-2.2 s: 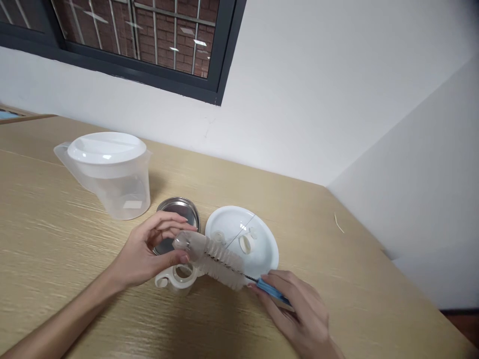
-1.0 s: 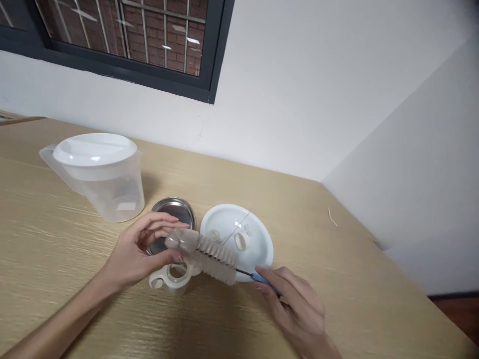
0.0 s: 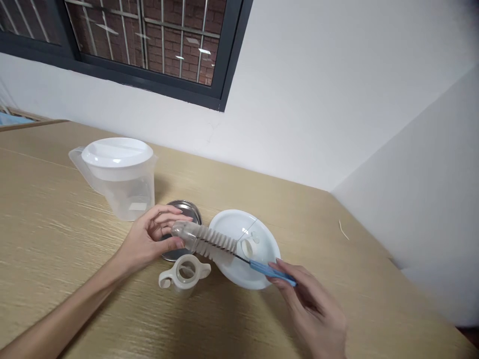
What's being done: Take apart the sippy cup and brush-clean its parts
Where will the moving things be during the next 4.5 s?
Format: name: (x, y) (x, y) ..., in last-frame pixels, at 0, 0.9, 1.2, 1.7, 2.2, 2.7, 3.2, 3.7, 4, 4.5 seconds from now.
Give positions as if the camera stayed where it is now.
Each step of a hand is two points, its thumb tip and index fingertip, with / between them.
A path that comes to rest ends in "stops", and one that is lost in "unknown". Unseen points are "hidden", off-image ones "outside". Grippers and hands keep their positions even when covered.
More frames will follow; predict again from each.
bottle brush with blue handle: (231, 253) (229, 251) (231, 253) (235, 252) (230, 252) (232, 249) (234, 259) (255, 249) (253, 249) (248, 255)
clear plastic cup cap: (186, 234) (185, 235) (186, 232) (188, 235) (185, 232) (183, 229) (189, 237) (178, 221) (182, 216) (188, 231)
left hand: (186, 243)/(180, 215) (186, 244)/(178, 213) (186, 240)/(177, 214) (188, 246)/(179, 217) (183, 239)/(175, 213) (183, 232)/(174, 211) (187, 244)/(184, 217) (180, 228)/(183, 208) (178, 220)/(182, 202) (187, 238)/(190, 213)
right hand: (279, 280)/(278, 264) (280, 270)/(275, 261) (280, 265)/(272, 258) (283, 270)/(279, 275) (283, 273)/(279, 278) (281, 272)/(276, 280) (267, 282)/(266, 271) (283, 275)/(281, 261) (278, 275)/(275, 267) (272, 283)/(267, 270)

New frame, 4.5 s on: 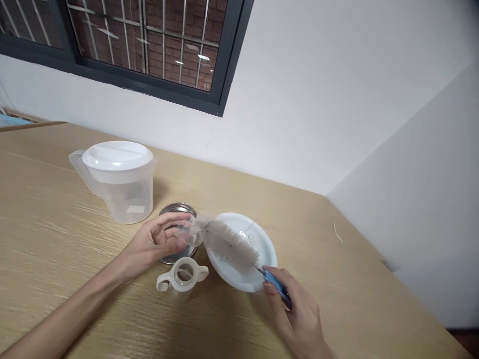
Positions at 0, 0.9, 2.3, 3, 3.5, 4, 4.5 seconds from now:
bottle brush with blue handle: (245, 257) (244, 255) (242, 264) (259, 251) (245, 258) (244, 259) (251, 259)
clear plastic cup cap: (187, 233) (192, 234) (191, 240) (188, 228) (186, 222) (185, 219) (190, 225)
left hand: (186, 240)/(189, 216) (189, 246)/(189, 222) (186, 244)/(191, 226) (187, 240)/(193, 220) (182, 230)/(189, 223) (178, 219)/(194, 232) (185, 228)/(195, 237)
right hand: (268, 284)/(264, 272) (268, 278)/(262, 266) (269, 280)/(261, 266) (284, 281)/(274, 267) (273, 283)/(264, 267) (271, 284)/(263, 267) (279, 286)/(271, 270)

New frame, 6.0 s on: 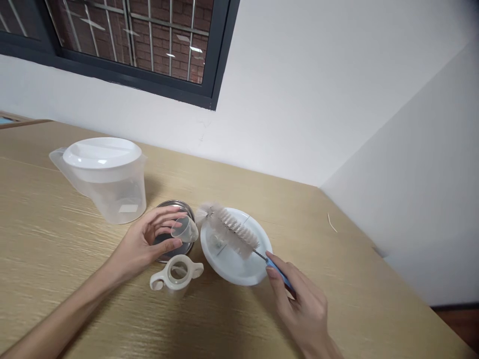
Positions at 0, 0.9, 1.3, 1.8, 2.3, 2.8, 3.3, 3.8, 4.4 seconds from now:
bottle brush with blue handle: (249, 246) (253, 241) (254, 241) (257, 241) (256, 241) (256, 241) (251, 253) (246, 249) (272, 226)
clear plastic cup cap: (185, 230) (188, 232) (186, 228) (181, 229) (186, 244) (187, 250) (189, 240) (185, 227) (170, 222)
left hand: (181, 238)/(179, 210) (183, 244)/(179, 212) (183, 240)/(185, 216) (170, 238)/(183, 219) (179, 261)/(184, 229) (178, 270)/(183, 232) (181, 258)/(186, 224) (179, 236)/(171, 197) (170, 218)/(168, 203)
right hand: (272, 271)/(266, 257) (276, 267)/(270, 256) (278, 268)/(272, 256) (278, 266)/(273, 257) (280, 268)/(274, 257) (279, 267)/(273, 258) (280, 277)/(271, 264) (274, 271)/(268, 258) (295, 254)/(289, 246)

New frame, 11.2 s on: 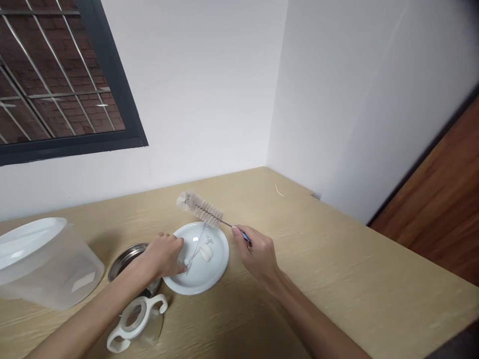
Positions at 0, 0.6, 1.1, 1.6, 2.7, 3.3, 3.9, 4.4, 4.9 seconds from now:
bottle brush with blue handle: (216, 218) (216, 217) (208, 227) (181, 262) (189, 256) (192, 249) (192, 248) (190, 251) (181, 264)
clear silicone nipple: (184, 264) (184, 263) (143, 245) (130, 264) (132, 267) (130, 268) (124, 267) (131, 268) (132, 270)
left hand: (185, 267)/(179, 253) (182, 262)/(182, 251) (147, 248)/(141, 234) (133, 271)/(127, 255) (128, 273)/(125, 261) (126, 275)/(128, 266) (119, 271)/(126, 260) (126, 274)/(131, 262) (127, 284)/(122, 264)
right hand: (237, 231)/(233, 233) (237, 231)/(233, 233) (229, 239)/(226, 237) (210, 268)/(204, 260) (213, 265)/(202, 252) (214, 262)/(204, 250) (215, 262)/(207, 252) (213, 264)/(204, 254) (209, 269)/(200, 259)

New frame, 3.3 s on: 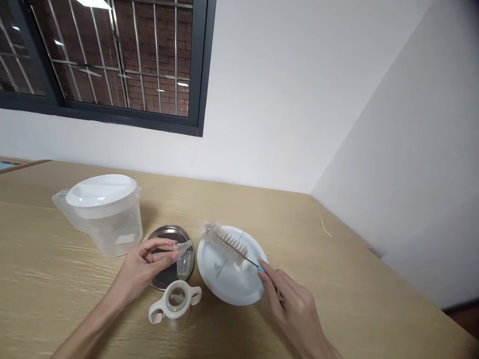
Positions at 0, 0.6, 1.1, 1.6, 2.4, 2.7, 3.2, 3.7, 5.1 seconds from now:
bottle brush with blue handle: (242, 255) (242, 254) (241, 256) (229, 265) (229, 266) (235, 262) (233, 263) (237, 258) (241, 255)
left hand: (179, 253)/(175, 244) (174, 246)/(175, 237) (179, 252)/(178, 241) (172, 260)/(173, 240) (162, 268)/(175, 258) (158, 276)/(179, 267) (160, 276)/(177, 272) (163, 265)/(178, 257) (174, 252)/(174, 246)

